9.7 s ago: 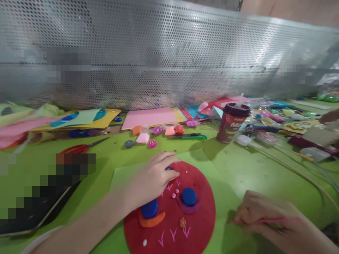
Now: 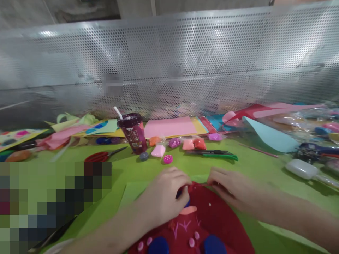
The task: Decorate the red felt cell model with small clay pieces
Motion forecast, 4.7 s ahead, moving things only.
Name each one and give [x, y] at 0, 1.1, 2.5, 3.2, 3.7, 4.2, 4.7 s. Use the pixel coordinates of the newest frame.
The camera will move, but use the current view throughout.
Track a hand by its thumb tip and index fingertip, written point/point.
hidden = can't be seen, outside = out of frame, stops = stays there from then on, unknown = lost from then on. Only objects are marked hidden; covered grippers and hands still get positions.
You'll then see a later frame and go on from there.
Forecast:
pink plastic sculpting tool: [207, 184] [207, 190] [205, 186] [205, 186] [205, 186] [206, 177] [207, 168]
left hand: [184, 187]/[194, 188] [189, 190]/[196, 189] [190, 189]/[196, 190] [190, 189]/[195, 192] [188, 189]/[188, 192] [190, 189]/[190, 193] [200, 208]/[191, 190]
right hand: [212, 184]/[214, 193] [213, 186]/[214, 196] [214, 188]/[215, 198] [214, 189]/[216, 200] [217, 189]/[215, 200] [229, 199]/[217, 206] [228, 177]/[201, 164]

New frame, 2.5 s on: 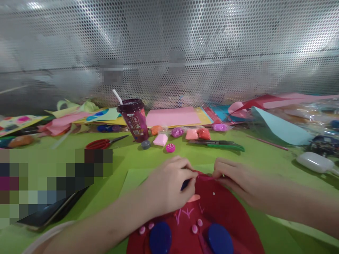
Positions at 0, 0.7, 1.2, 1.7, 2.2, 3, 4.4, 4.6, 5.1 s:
pink plastic sculpting tool: [210, 176] [210, 176] [209, 176] [211, 167] [212, 158] [219, 139] [221, 140] [223, 141] [211, 152]
left hand: [194, 178]/[200, 179] [194, 178]/[199, 181] [192, 177]/[192, 180] [194, 178]/[193, 182] [205, 197]/[194, 179] [109, 126]/[109, 122] unknown
right hand: [220, 178]/[220, 188] [220, 179]/[221, 190] [223, 179]/[220, 190] [235, 190]/[221, 196] [235, 168]/[207, 153] [227, 139]/[218, 141] [230, 140]/[218, 137] [235, 140]/[222, 139] [221, 154]/[216, 154]

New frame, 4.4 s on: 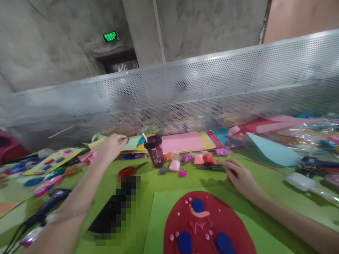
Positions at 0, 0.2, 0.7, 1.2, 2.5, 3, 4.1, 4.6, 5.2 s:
pink plastic sculpting tool: [218, 166] [219, 168] [212, 176] [210, 175] [208, 180] [208, 179] [208, 180] [210, 173] [208, 177]
right hand: [224, 167]/[216, 164] [226, 167]/[219, 165] [219, 178]/[216, 178] [215, 179]/[211, 177] [214, 182]/[208, 181] [214, 182]/[208, 179] [214, 183]/[205, 180] [218, 180]/[210, 180] [218, 183]/[209, 182]

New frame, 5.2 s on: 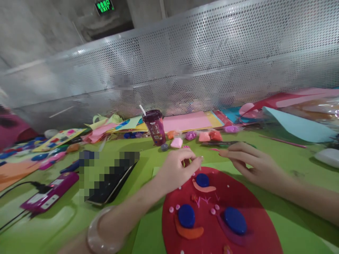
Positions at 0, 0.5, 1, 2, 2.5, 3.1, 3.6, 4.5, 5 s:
pink plastic sculpting tool: [218, 150] [211, 189] [212, 189] [210, 188] [211, 188] [210, 186] [210, 185] [210, 180] [212, 172]
left hand: [202, 158]/[197, 172] [201, 173]/[195, 190] [203, 177]/[199, 191] [203, 177]/[195, 191] [205, 198]/[198, 189] [201, 183]/[194, 180] [192, 162]/[187, 163] [165, 146]/[161, 147] unknown
right hand: [231, 157]/[220, 155] [233, 196]/[218, 195] [229, 197]/[219, 199] [228, 190]/[217, 192] [230, 192]/[218, 192] [230, 189]/[217, 188] [231, 189]/[216, 187] [229, 181]/[215, 181] [232, 181]/[212, 175]

